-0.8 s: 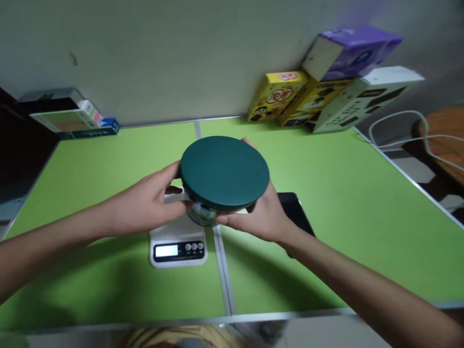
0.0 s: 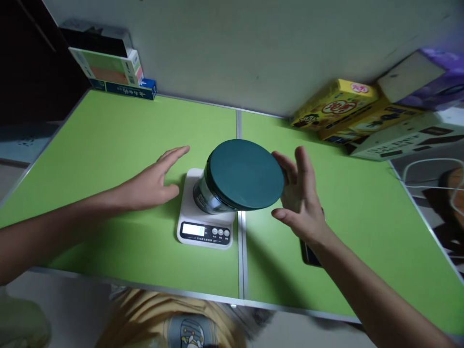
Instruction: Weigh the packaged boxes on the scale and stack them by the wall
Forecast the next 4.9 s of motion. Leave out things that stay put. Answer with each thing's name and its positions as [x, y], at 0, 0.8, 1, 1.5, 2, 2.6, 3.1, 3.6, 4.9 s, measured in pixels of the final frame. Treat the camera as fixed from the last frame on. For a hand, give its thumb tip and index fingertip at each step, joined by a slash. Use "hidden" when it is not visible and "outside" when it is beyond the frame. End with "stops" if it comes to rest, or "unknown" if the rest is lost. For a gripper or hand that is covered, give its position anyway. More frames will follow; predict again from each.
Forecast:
green-lidded plastic jar: [233, 178] [162, 120] [91, 97] [81, 75] stops
purple tissue pack: [424, 79] [424, 79] [424, 79] [424, 79] [424, 79] [424, 79] [424, 79] [462, 60] [218, 188]
left hand: [179, 187]/[188, 145] [166, 151]/[129, 95] [114, 114]/[64, 82] [99, 89]/[53, 62] [102, 90]/[51, 62] [222, 185]/[219, 189] [406, 155]/[387, 158] outside/[445, 59] [198, 171]/[192, 158]

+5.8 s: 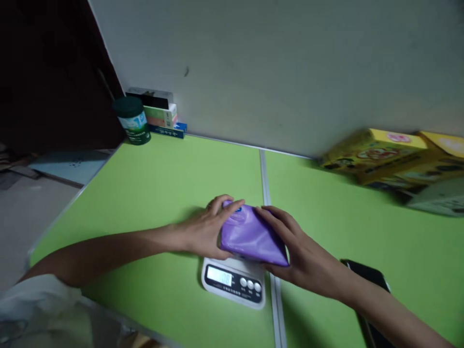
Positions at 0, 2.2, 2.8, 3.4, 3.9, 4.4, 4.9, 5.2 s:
purple tissue pack: [251, 235] [123, 147] stops
white Super Meal box: [439, 198] [439, 198] [439, 198] [439, 198] outside outside [358, 229] [270, 218]
right hand: [261, 258]/[257, 208] [129, 167]/[125, 149] [224, 222]/[210, 222] [428, 240]/[405, 222] outside outside [436, 301]/[437, 218] [295, 263]/[298, 202]

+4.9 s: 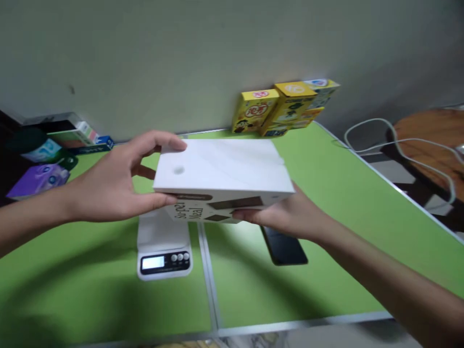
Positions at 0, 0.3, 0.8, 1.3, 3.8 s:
white Super Meal box: [221, 179] [167, 197] [175, 201] [175, 201] [83, 146]
left hand: [179, 192]/[188, 149] [112, 219]/[124, 182] [111, 232]/[108, 168] [123, 241]/[131, 181] [70, 192]/[31, 182]
right hand: [232, 211]/[231, 155] [169, 225]/[173, 177] [195, 227]/[200, 173] [185, 230]/[181, 185] [94, 160]/[101, 142]

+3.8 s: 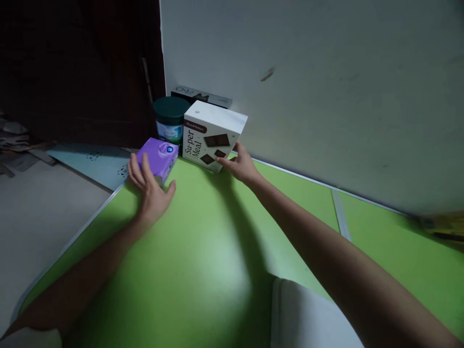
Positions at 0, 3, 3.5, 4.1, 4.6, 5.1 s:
left hand: [171, 183]/[149, 155] [189, 145]/[189, 129] outside outside outside unknown
right hand: [214, 159]/[225, 138] [242, 190]/[238, 177] unknown

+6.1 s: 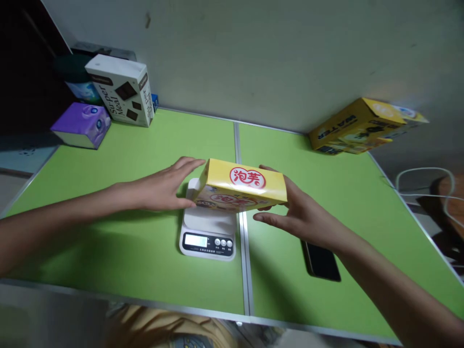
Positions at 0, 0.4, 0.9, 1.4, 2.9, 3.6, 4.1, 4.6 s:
yellow puff snack box with red logo: [238, 187] [250, 151] [192, 99] [180, 89] [170, 88] stops
left hand: [196, 207]/[206, 165] [197, 163]/[205, 131] [152, 145]/[149, 127] [154, 141]/[151, 123] [156, 141]/[155, 125] [155, 141]/[154, 125] [153, 141]/[152, 126] [197, 148]/[202, 145]
right hand: [252, 215]/[252, 170] [261, 166]/[268, 136] [190, 93]/[204, 80] [185, 84]/[187, 69] [179, 91]/[187, 71] [170, 118]/[161, 107] [189, 152]/[180, 150] [264, 175]/[251, 167]

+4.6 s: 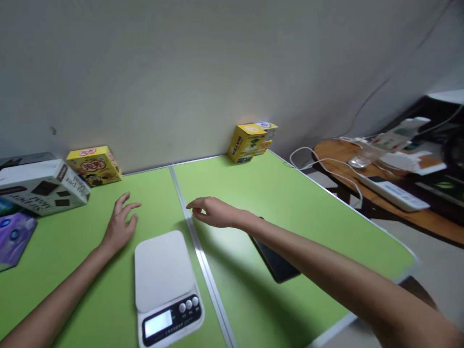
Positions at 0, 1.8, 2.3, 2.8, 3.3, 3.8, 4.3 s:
tall yellow COME ON WATER box: [246, 142] [228, 188] [176, 232] [151, 257] [138, 265] [123, 249] [85, 191]
right hand: [196, 214]/[186, 210] [236, 202]/[229, 168] [179, 272]/[173, 197] [169, 299]/[165, 207] [170, 301]/[140, 216] [146, 259]/[115, 214] [98, 195]/[87, 172]

